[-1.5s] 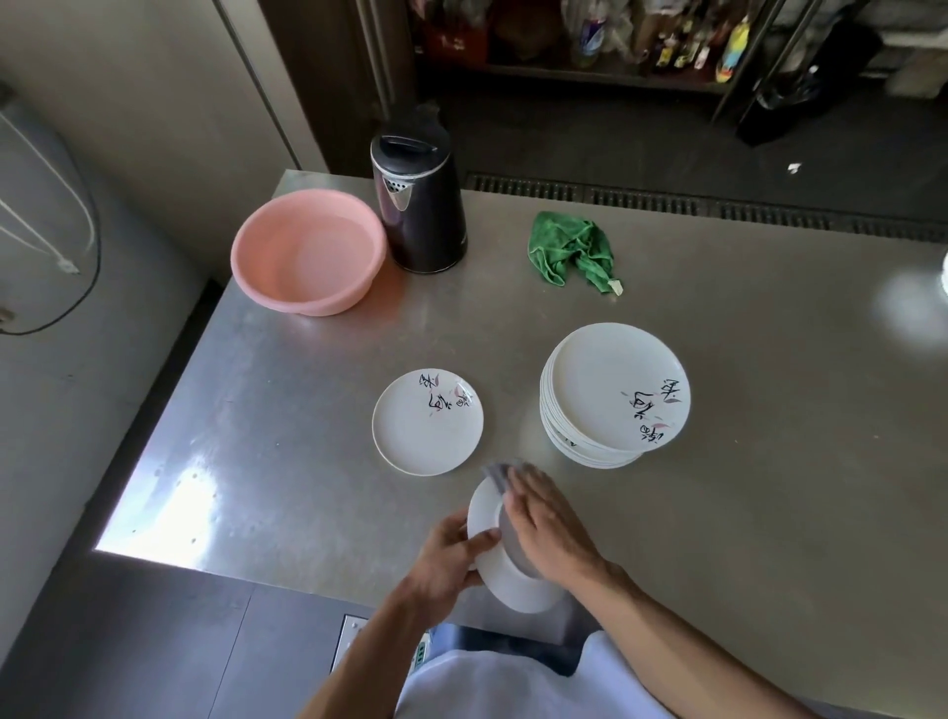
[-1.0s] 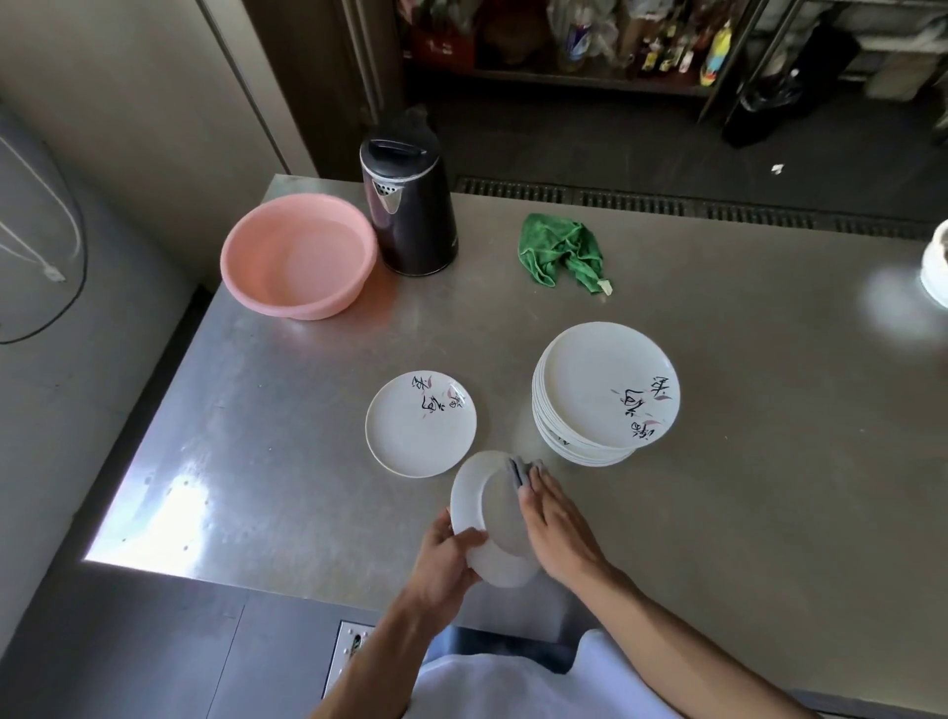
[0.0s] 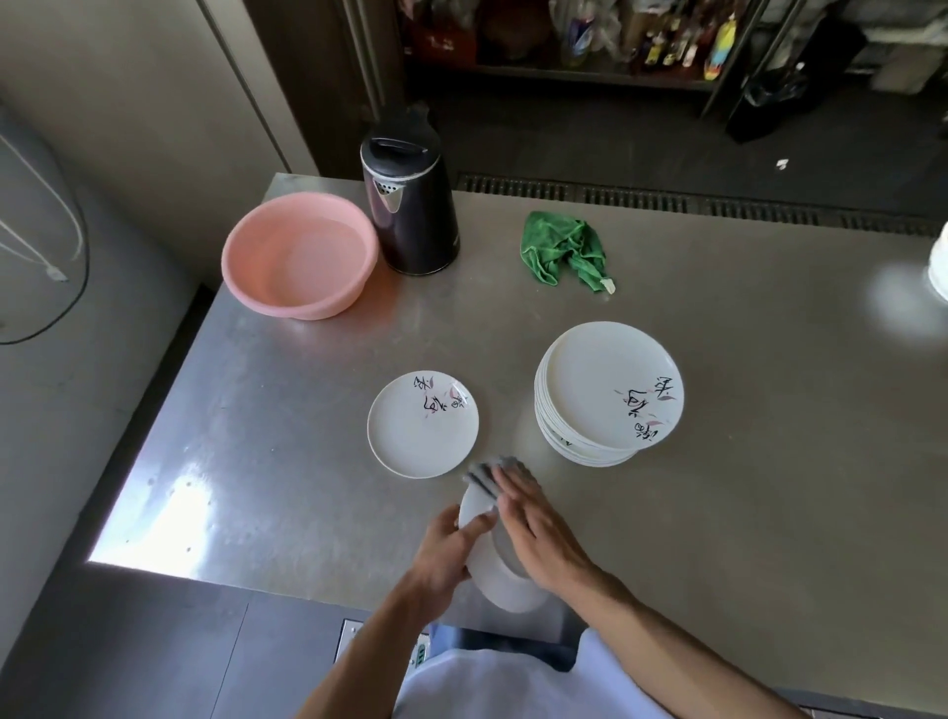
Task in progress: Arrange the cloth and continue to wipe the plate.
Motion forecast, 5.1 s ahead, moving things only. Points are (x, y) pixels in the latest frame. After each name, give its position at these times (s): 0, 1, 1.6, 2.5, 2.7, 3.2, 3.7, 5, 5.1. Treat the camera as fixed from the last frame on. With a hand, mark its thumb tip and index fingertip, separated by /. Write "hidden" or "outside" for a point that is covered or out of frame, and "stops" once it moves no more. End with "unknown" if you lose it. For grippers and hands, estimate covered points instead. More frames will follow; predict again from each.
white plate with calligraphy: (501, 546) (522, 530) (468, 482) (486, 437) (502, 385) (592, 379) (614, 384) stops
white plate with calligraphy: (422, 424) (422, 424) (422, 424) (422, 424) (422, 424) (422, 424) (422, 424) (464, 479) (492, 505)
grey cloth: (492, 476) (478, 490) (489, 489) (545, 512) (523, 516) (526, 505) (530, 508) (542, 468) (531, 478)
left hand: (498, 516)/(496, 508) (502, 535)/(506, 517) (463, 471)/(471, 457) (423, 449)/(434, 435) (441, 410)/(451, 392) (530, 388)/(548, 374) (563, 400)/(548, 372) (424, 522)/(420, 480) (455, 543)/(453, 498)
right hand: (503, 491)/(496, 457) (474, 520)/(464, 486) (496, 514)/(487, 465) (553, 453)/(549, 482) (534, 484)/(560, 513) (536, 497)/(535, 509) (533, 490)/(537, 507) (528, 469)/(525, 442) (526, 486)/(522, 462)

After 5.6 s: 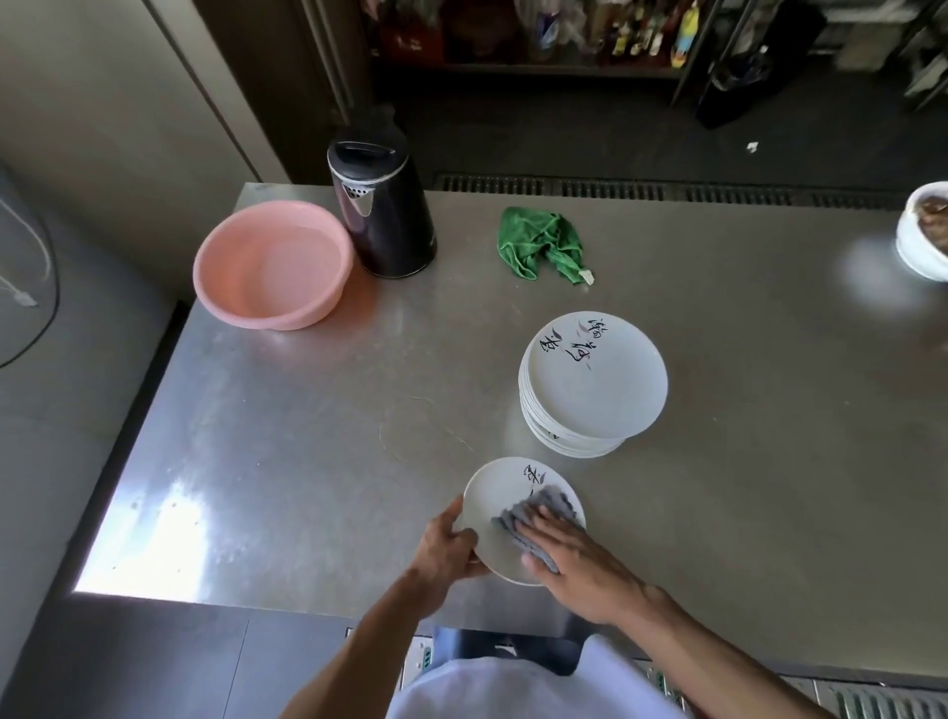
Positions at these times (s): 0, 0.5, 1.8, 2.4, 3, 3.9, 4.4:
white plate with calligraphy: (521, 520) (524, 534) (518, 559) (502, 562) (476, 554) (478, 564) (457, 549)
grey cloth: (536, 520) (513, 535) (509, 505) (465, 525) (495, 513) (476, 513) (507, 515)
left hand: (472, 546)/(484, 495) (469, 554)/(486, 511) (489, 557)/(495, 542) (469, 559)/(476, 537) (458, 560)/(452, 557) (463, 549)/(451, 551) (444, 557)/(450, 530)
right hand: (522, 550)/(515, 505) (516, 566)/(496, 547) (487, 530)/(485, 499) (475, 539)/(457, 523) (493, 531)/(489, 508) (473, 536)/(464, 511) (493, 547)/(487, 512)

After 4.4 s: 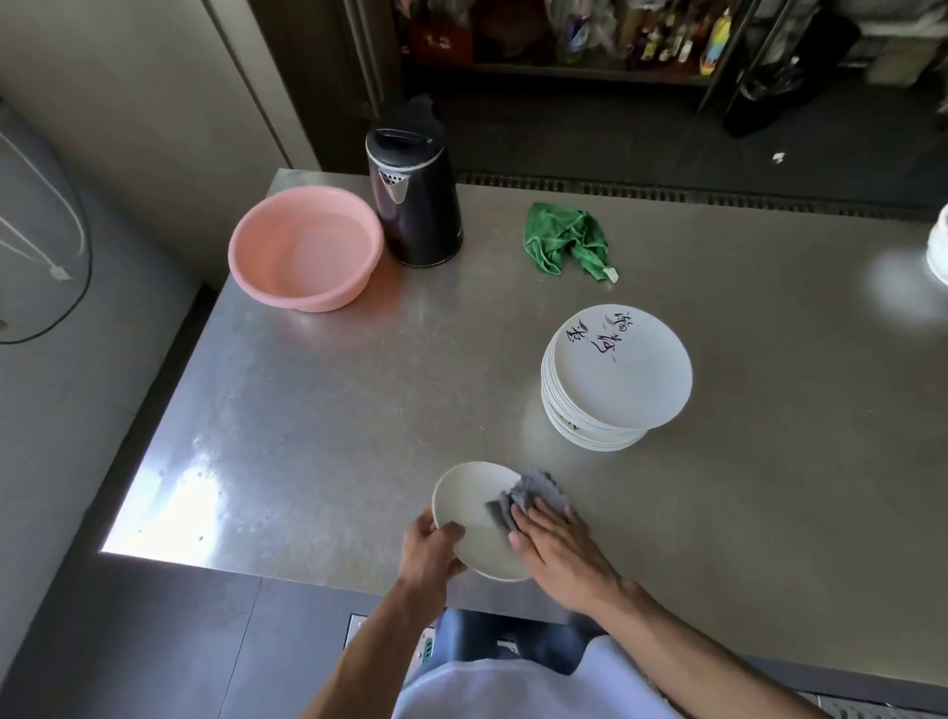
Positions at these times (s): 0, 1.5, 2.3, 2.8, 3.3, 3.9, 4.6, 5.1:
white plate with calligraphy: (487, 519) (511, 530) (519, 537) (511, 517) (514, 525) (517, 523) (516, 501) (498, 513)
grey cloth: (526, 501) (530, 495) (526, 469) (520, 457) (506, 466) (527, 461) (468, 470) (522, 461)
left hand: (465, 535)/(470, 512) (472, 494)/(481, 505) (492, 499)/(493, 511) (503, 502)/(498, 487) (511, 516)/(510, 502) (499, 510)/(503, 492) (495, 511)/(492, 497) (490, 512)/(484, 493)
right hand: (512, 530)/(506, 497) (515, 520)/(523, 474) (521, 483)/(515, 447) (517, 471)/(509, 443) (507, 497)/(502, 452) (521, 474)/(527, 443) (465, 504)/(456, 466) (514, 472)/(524, 442)

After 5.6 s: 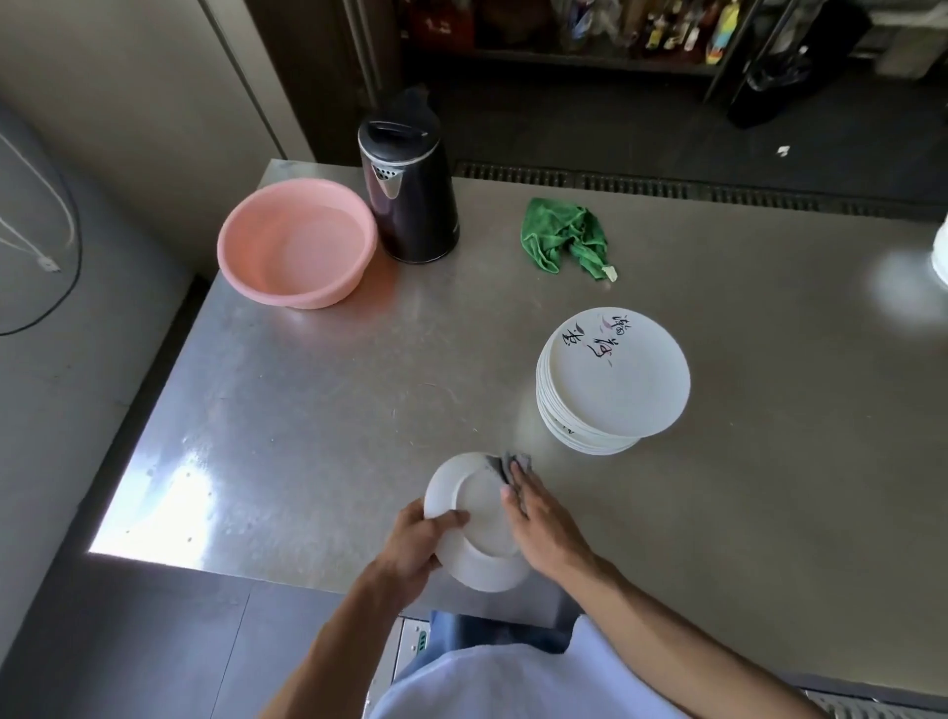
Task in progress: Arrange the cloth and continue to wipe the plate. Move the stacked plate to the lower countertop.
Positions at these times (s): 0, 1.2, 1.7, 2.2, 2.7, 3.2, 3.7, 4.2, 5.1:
white plate with calligraphy: (481, 520) (482, 481) (549, 371) (598, 367) (612, 372) (624, 373) stops
grey cloth: (512, 471) (565, 461) (531, 501) (550, 498) (553, 498) (536, 476) (383, 435) (365, 446) (365, 446)
left hand: (472, 518)/(466, 502) (432, 466)/(436, 466) (496, 367)/(496, 358) (552, 358)/(536, 344) (556, 371)/(543, 335) (530, 484)/(516, 489) (378, 437)/(376, 445) (506, 357)/(508, 341) (573, 337)/(556, 333)
right hand: (507, 486)/(514, 453) (535, 459)/(542, 449) (537, 484)/(545, 500) (557, 479)/(571, 501) (560, 481)/(576, 502) (552, 442)/(533, 429) (543, 453)/(540, 441) (701, 415)/(682, 409) (696, 346)/(661, 339)

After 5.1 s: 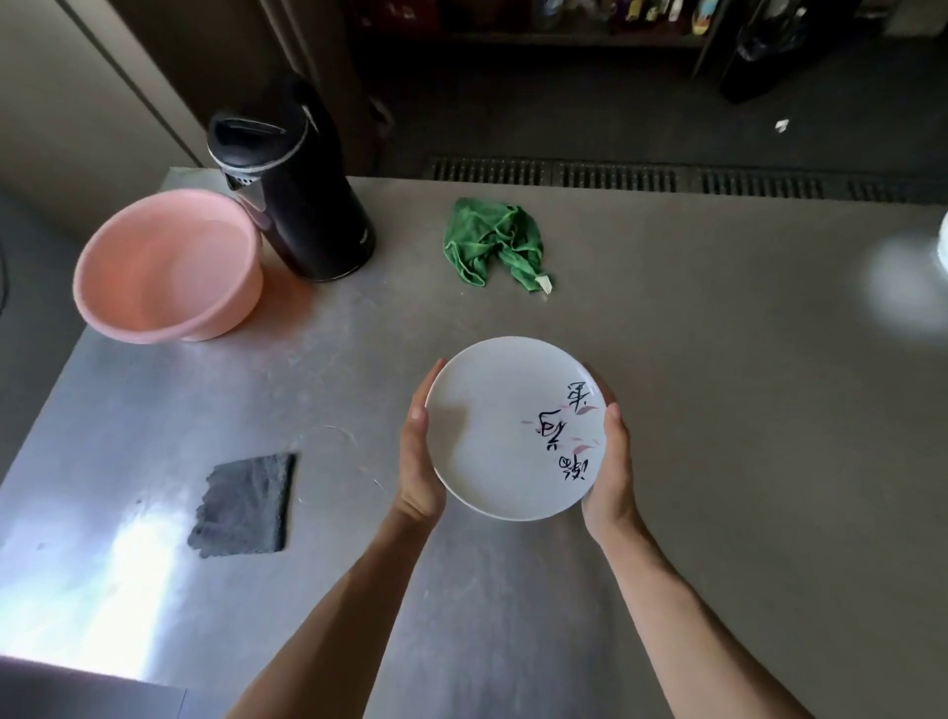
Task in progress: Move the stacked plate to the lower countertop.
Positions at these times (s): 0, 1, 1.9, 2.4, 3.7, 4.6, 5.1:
white plate with calligraphy: (515, 427) (520, 423) (513, 411) (489, 413) outside outside outside
stack of white plates: (515, 430) (520, 425) (513, 414) (488, 423) outside outside outside
left hand: (438, 388)/(448, 370) (443, 404)/(455, 377) (426, 395)/(446, 366) (376, 403)/(386, 345) unknown
right hand: (603, 392)/(573, 375) (601, 394)/(576, 371) (603, 381)/(574, 358) (591, 381)/(561, 348) outside outside outside

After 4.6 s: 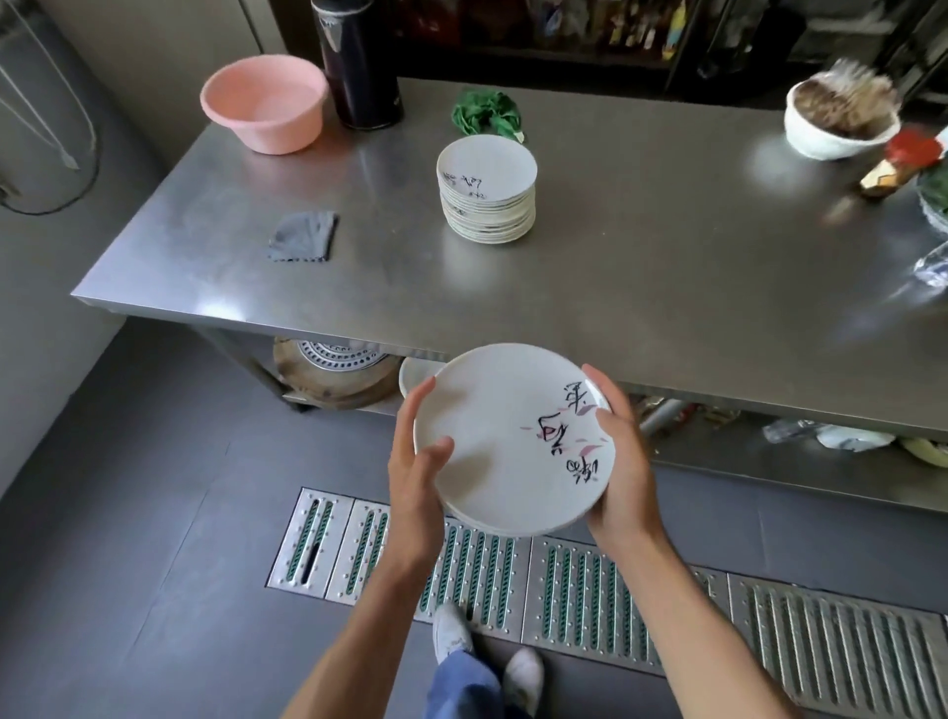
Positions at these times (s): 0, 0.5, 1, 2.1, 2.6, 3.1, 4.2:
white plate with calligraphy: (514, 437) (511, 440) (533, 429) (543, 409) (541, 401) (541, 387) (513, 394)
stack of white plates: (514, 442) (511, 442) (533, 431) (543, 412) (542, 404) (541, 391) (513, 397)
left hand: (452, 438)/(436, 378) (474, 442)/(468, 406) (509, 429)/(507, 403) (519, 411)/(521, 390) (516, 400)/(517, 380) (517, 385)/(516, 369) (412, 418)/(414, 409)
right hand: (590, 414)/(580, 370) (559, 436)/(554, 404) (563, 422)/(561, 403) (564, 408)/(564, 391) (564, 402)/(565, 385) (566, 386)/(562, 371) (447, 417)/(445, 403)

